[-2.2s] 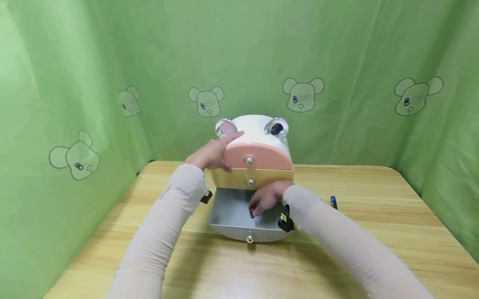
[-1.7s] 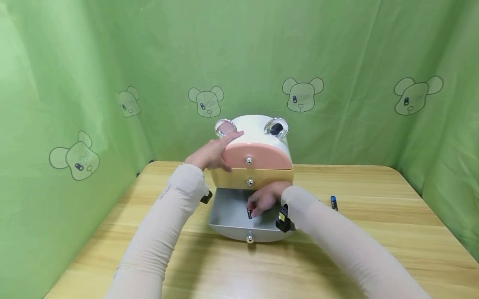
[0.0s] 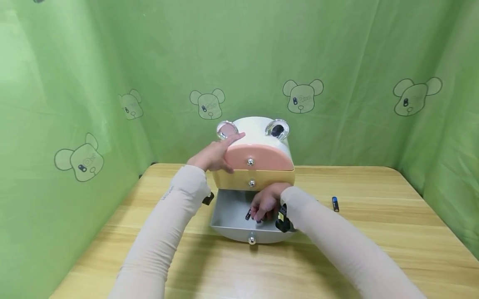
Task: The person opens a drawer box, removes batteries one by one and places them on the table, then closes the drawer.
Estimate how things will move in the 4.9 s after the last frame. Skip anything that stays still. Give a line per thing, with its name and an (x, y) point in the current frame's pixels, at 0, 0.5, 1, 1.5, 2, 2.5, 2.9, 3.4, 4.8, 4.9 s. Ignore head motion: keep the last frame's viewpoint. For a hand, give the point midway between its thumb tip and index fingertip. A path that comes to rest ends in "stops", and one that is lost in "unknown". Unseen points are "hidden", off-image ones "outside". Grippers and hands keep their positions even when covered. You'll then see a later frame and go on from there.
red battery: hidden hidden (254, 211) (257, 210) (266, 209) (272, 206) (277, 204) (284, 205) (312, 206) (313, 206)
right hand: (268, 219) (268, 217) (267, 213) (271, 212) (272, 208) (277, 204) (284, 204) (289, 201) (317, 198) (319, 198)

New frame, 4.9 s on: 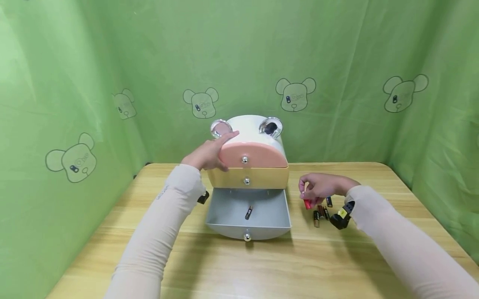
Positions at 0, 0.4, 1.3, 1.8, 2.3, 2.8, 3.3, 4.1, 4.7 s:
red battery: (307, 202) (315, 204) (329, 211) (333, 214) stops
right hand: (312, 195) (320, 196) (333, 202) (336, 206) (340, 208) (341, 209) (341, 211) (341, 211) (340, 199)

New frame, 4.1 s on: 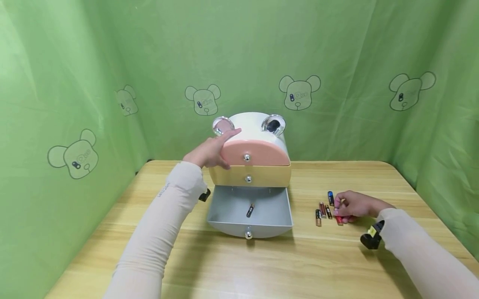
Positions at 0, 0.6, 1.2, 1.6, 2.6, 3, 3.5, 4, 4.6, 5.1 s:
right hand: (344, 211) (343, 199) (320, 192) (306, 191) (279, 199) (273, 200) (267, 201) (262, 206) (260, 210) (256, 211)

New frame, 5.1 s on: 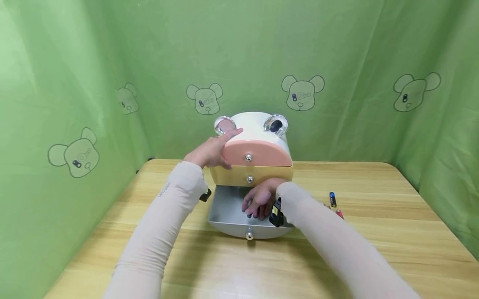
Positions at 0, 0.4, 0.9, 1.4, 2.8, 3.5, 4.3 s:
black and copper battery: (250, 214) (252, 216) (251, 218) (254, 218) (265, 204) (281, 202) (304, 200)
right hand: (257, 212) (259, 214) (258, 215) (263, 215) (276, 205) (291, 201) (312, 197)

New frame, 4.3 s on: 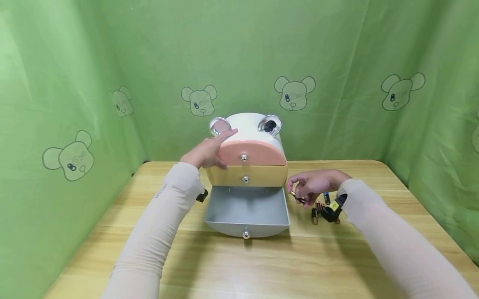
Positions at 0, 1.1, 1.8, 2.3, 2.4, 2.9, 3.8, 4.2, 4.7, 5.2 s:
black and copper battery: (298, 198) (322, 199) (328, 200) (335, 203) (335, 204) (335, 204) (335, 205) (334, 203) stops
right hand: (306, 194) (327, 192) (336, 193) (339, 194) (339, 195) (341, 197) (341, 198) (341, 196) (335, 194) (310, 201)

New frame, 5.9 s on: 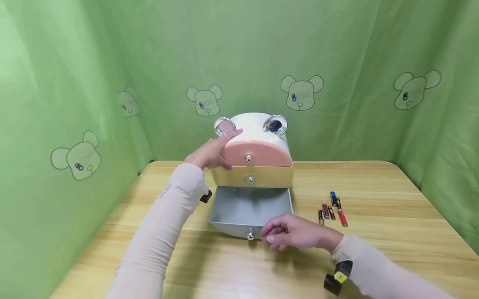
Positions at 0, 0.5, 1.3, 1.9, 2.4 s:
right hand: (277, 235) (261, 248) (256, 234) (260, 222) unknown

